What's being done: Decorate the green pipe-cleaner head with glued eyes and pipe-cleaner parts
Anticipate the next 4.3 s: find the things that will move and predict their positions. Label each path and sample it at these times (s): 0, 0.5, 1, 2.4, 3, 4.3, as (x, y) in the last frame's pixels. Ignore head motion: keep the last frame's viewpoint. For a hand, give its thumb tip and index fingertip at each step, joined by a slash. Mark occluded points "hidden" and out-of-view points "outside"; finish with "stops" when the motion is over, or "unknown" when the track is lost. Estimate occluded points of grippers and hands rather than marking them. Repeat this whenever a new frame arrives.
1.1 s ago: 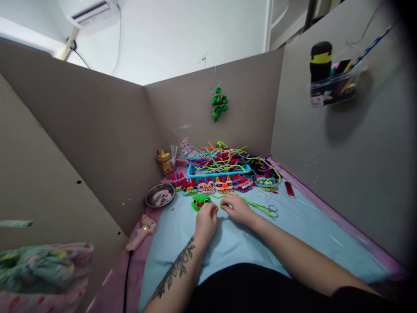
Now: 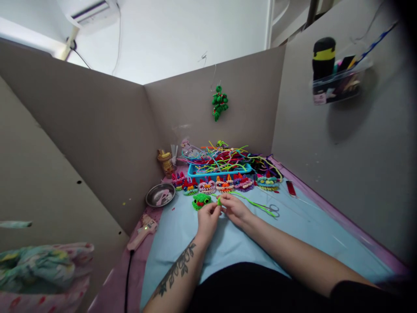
small lime-green pipe-cleaner piece: (219, 202) (225, 210) (221, 205) (224, 208) (222, 206) (219, 207)
left hand: (220, 207)/(223, 210) (224, 213)/(225, 220) (222, 207)/(222, 214) (222, 211)/(222, 218) (221, 209)/(221, 216) (221, 211)/(223, 215)

